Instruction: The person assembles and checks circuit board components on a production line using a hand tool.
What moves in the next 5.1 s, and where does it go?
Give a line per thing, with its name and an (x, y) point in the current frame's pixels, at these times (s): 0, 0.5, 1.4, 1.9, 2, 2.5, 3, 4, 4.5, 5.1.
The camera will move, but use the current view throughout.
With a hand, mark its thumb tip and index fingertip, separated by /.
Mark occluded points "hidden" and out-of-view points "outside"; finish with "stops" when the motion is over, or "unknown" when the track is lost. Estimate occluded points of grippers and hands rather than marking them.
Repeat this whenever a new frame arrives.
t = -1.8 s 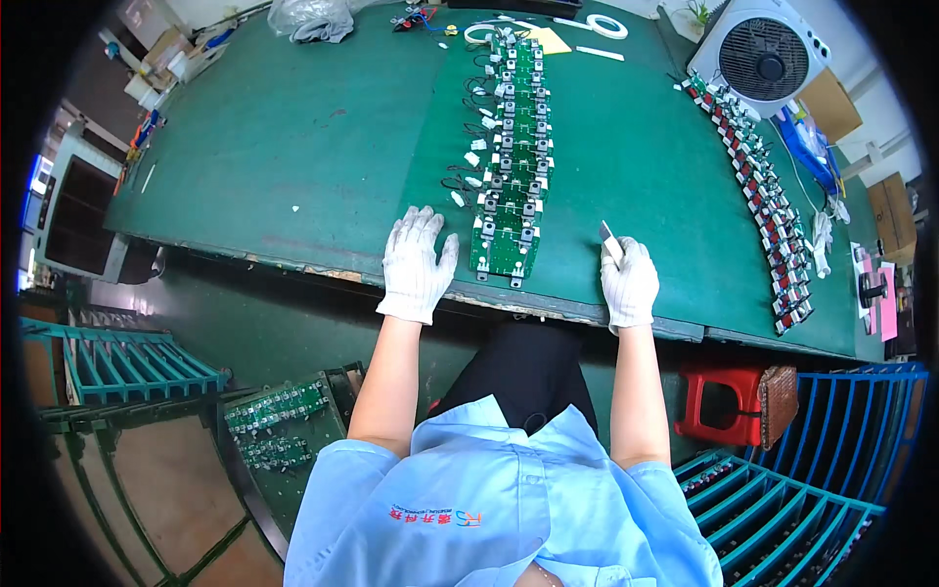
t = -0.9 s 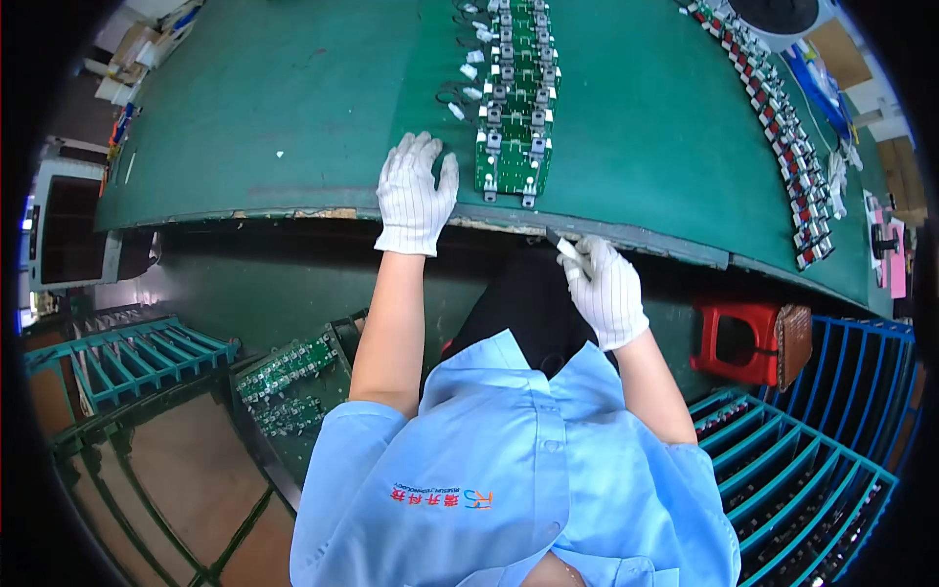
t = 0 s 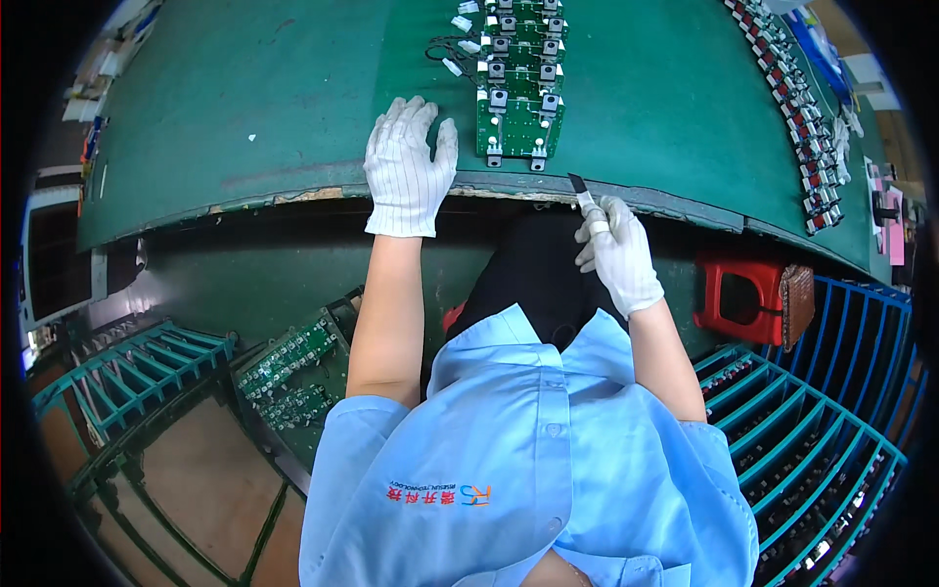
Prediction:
white-handled scraper knife: (588, 207) (574, 222) (559, 226) (561, 222) (546, 227) (566, 224) (561, 219) (538, 224) (507, 232) (538, 219)
left hand: (445, 124)/(433, 109) (445, 125)/(432, 110) (442, 125)/(431, 112) (442, 124)/(433, 111) (442, 124)/(433, 112) (437, 123)/(432, 110) (428, 122)/(427, 109) (302, 156)/(299, 146) (310, 146)/(303, 140) (312, 144)/(311, 139)
right hand: (589, 205)/(585, 215) (570, 214)/(554, 227) (570, 209)/(537, 233) (574, 203)/(546, 231) (553, 201)/(530, 234) (579, 205)/(551, 233) (571, 201)/(546, 236) (553, 201)/(530, 232) (517, 207)/(507, 247) (549, 198)/(524, 229)

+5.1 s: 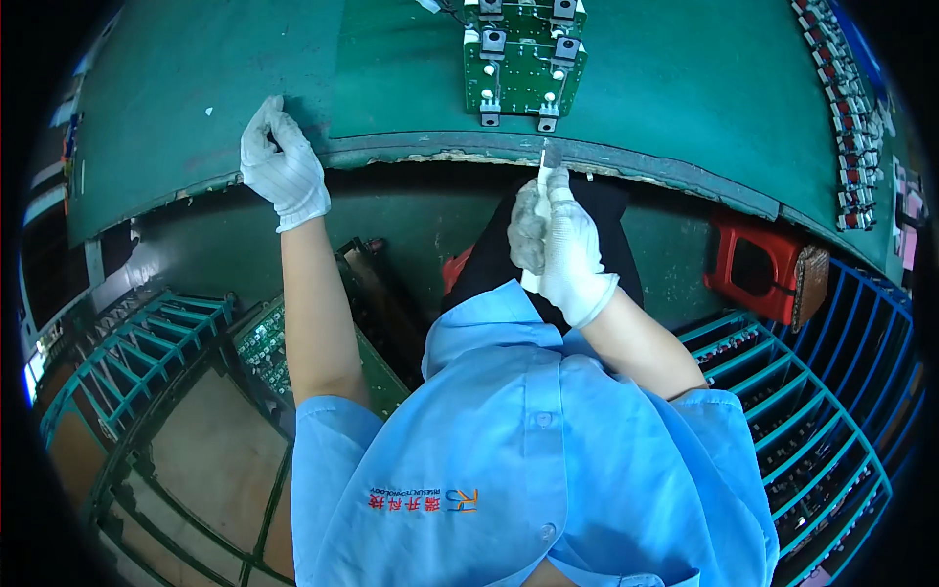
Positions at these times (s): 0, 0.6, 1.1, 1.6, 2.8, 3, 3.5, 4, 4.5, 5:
white-handled scraper knife: (546, 188) (568, 190) (559, 192) (525, 187) (504, 183) (523, 180) (489, 179) (466, 180) (489, 179) (470, 175)
left hand: (273, 110)/(273, 103) (275, 110)/(275, 102) (278, 107)/(278, 102) (279, 109)/(276, 101) (280, 108)/(281, 101) (281, 108)/(281, 99) (284, 110)/(283, 101) (285, 106)/(284, 99) (289, 110)/(289, 105) (289, 109)/(293, 107)
right hand: (560, 163)/(528, 200) (590, 160)/(561, 195) (577, 158)/(549, 195) (537, 162)/(516, 206) (527, 151)/(502, 192) (533, 148)/(508, 188) (500, 144)/(478, 193) (470, 143)/(452, 193) (495, 144)/(473, 195) (474, 146)/(464, 199)

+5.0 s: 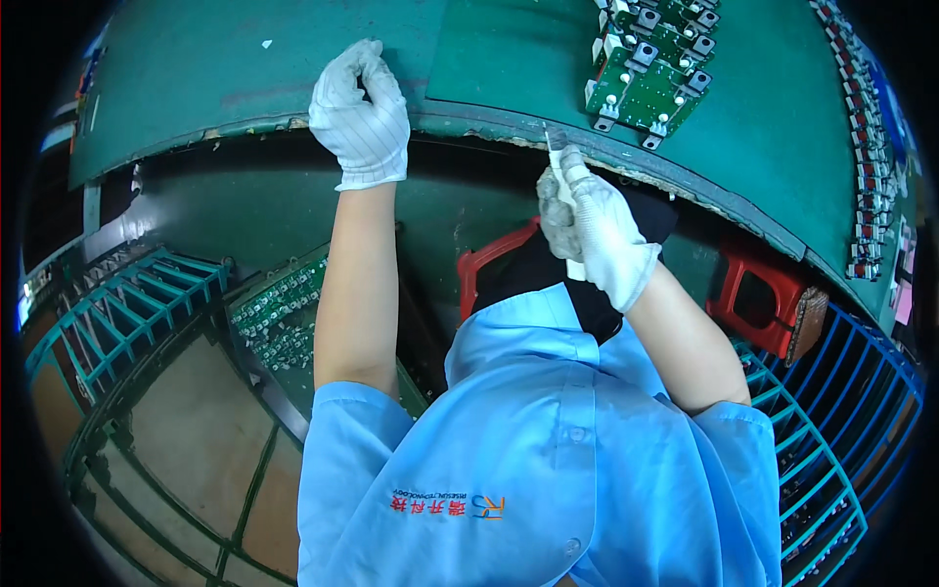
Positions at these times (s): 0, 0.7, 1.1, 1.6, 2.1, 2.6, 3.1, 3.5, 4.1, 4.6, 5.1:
white-handled scraper knife: (560, 172) (549, 193) (510, 190) (448, 157) (440, 158) (458, 153) (478, 155) (493, 154) (514, 153) (536, 157) (526, 165)
right hand: (570, 144)/(550, 195) (545, 174)/(540, 226) (482, 170)/(494, 192) (431, 149)/(430, 171) (426, 144)/(416, 174) (447, 134)/(435, 161) (467, 130)/(451, 162) (486, 139)/(472, 168) (511, 134)/(487, 157) (533, 144)/(507, 167) (522, 150)/(500, 169)

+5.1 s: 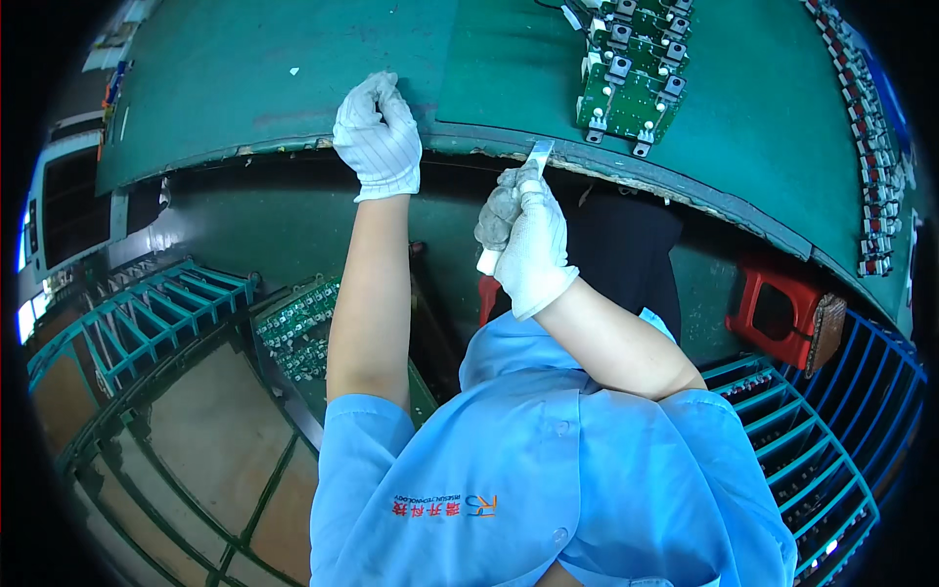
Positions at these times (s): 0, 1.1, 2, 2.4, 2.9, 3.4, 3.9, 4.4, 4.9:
white-handled scraper knife: (530, 176) (615, 187) (611, 159) (604, 164) (600, 164) (593, 188) (625, 217) (729, 236) (793, 265)
left hand: (385, 83)/(385, 75) (383, 81)/(379, 73) (383, 82)/(383, 74) (387, 86)/(388, 79) (385, 79)/(386, 74) (385, 81)/(384, 75) (375, 88)/(377, 76) (376, 87)/(375, 77) (362, 89)/(359, 80)
right hand: (526, 163)/(506, 180) (613, 197)/(624, 187) (622, 170)/(619, 159) (618, 176)/(612, 162) (609, 180)/(603, 172) (599, 198)/(594, 193) (620, 216)/(629, 211) (729, 241)/(729, 231) (793, 270)/(796, 277)

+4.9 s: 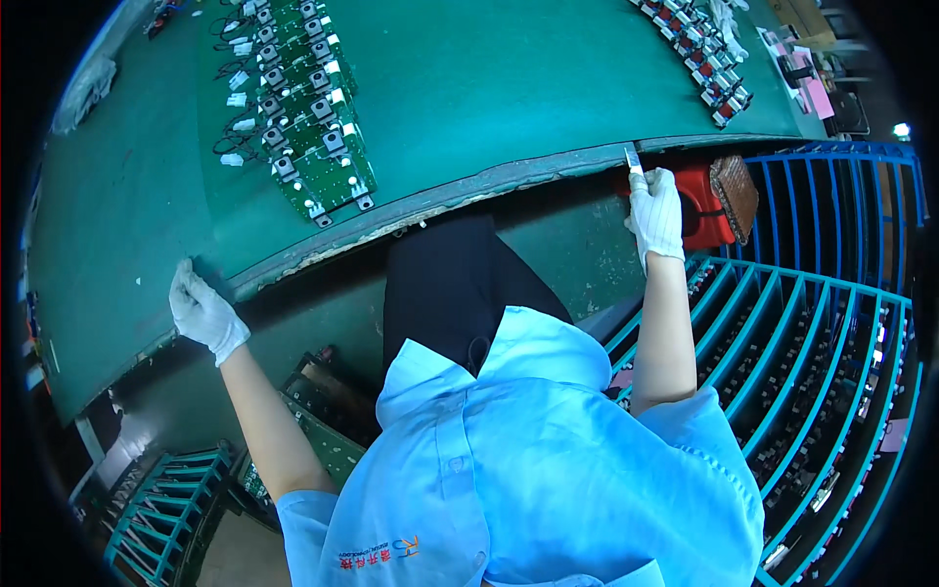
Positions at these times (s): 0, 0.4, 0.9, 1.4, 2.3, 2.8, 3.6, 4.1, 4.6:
white-handled scraper knife: (635, 170) (587, 167) (583, 168) (580, 160) (531, 195) (506, 191) (495, 185) stops
green rubber bench mat: (477, 70) (477, 70) (477, 70) (479, 87) (498, 80) (499, 82) (490, 80) stops
left hand: (186, 273)/(183, 264) (183, 277)/(183, 269) (183, 272)/(184, 262) (219, 268)/(202, 237) (460, 135)/(456, 131) (462, 133)/(457, 130) (459, 136)/(455, 130) (463, 134)/(457, 131) (467, 133)/(462, 129)
right hand: (636, 175)/(647, 179) (584, 163)/(599, 166) (579, 167)/(595, 172) (577, 157)/(583, 168) (530, 202)/(547, 191) (508, 201)/(522, 201) (498, 198)/(513, 198) stops

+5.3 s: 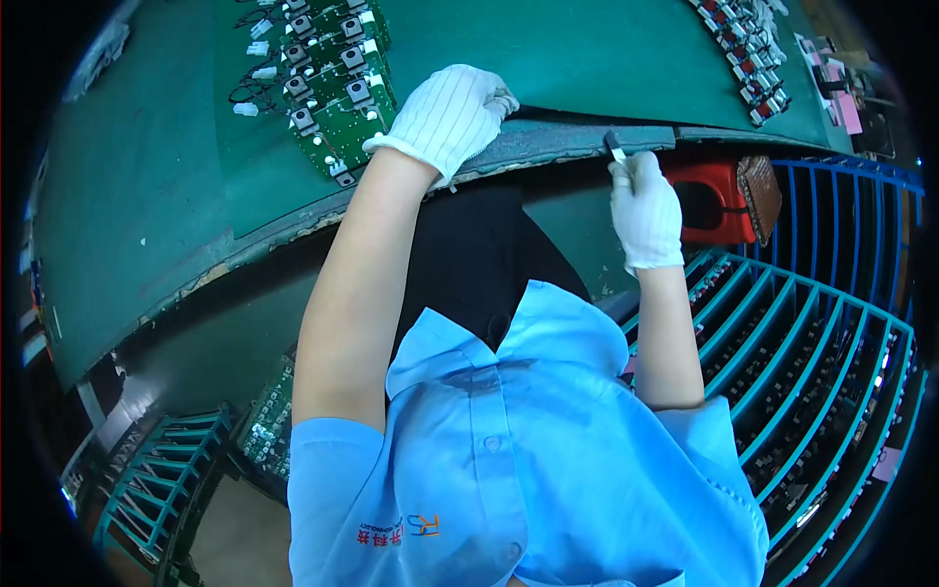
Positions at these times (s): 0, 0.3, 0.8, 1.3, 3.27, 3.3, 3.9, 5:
white-handled scraper knife: (618, 156) (575, 151) (557, 152) (596, 150) (593, 147) (588, 144) (615, 148) (622, 144)
right hand: (613, 162)/(625, 170) (573, 161)/(589, 166) (568, 158)/(583, 163) (597, 159)/(613, 164) (588, 155)/(603, 159) (588, 153)/(604, 159) (613, 155)/(627, 162) (627, 148)/(640, 152)

